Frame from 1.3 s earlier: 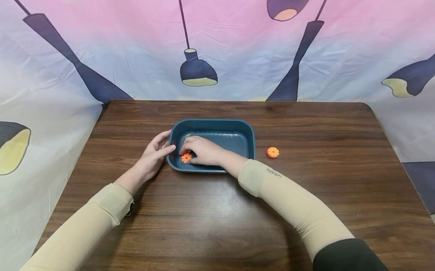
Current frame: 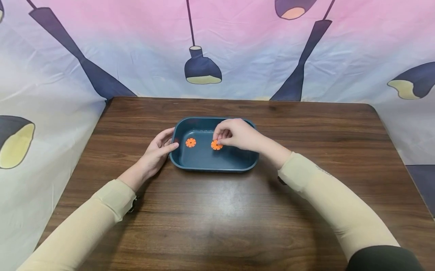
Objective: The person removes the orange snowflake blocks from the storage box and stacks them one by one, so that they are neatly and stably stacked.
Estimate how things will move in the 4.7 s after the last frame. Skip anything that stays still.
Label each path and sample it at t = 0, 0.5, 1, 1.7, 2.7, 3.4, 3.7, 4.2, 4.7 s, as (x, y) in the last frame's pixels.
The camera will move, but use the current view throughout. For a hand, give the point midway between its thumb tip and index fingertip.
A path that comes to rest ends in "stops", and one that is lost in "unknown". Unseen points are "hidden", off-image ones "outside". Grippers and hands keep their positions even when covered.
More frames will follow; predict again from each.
orange snowflake block: (217, 145) (242, 141) (267, 140) (277, 151) stops
right hand: (211, 143) (238, 137) (263, 136) (273, 145) (270, 146) (273, 147) (272, 146) (261, 134) (235, 129)

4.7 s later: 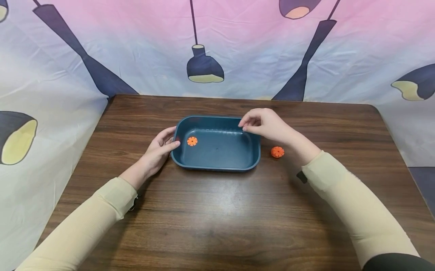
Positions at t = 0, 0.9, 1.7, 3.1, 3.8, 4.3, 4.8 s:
orange snowflake block: (192, 142) (192, 142) (192, 142) (193, 142) (197, 145) (201, 145) (211, 139)
right hand: (237, 127) (202, 132) (188, 140) (184, 144) (188, 146) (193, 144) (204, 138)

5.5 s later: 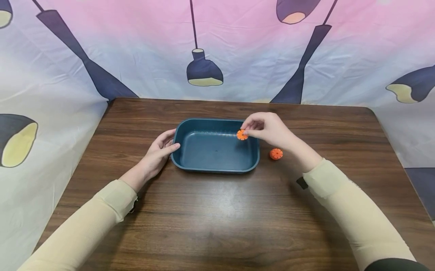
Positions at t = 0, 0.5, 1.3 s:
orange snowflake block: (242, 135) (266, 141) (278, 150)
right hand: (238, 131) (261, 138) (274, 145)

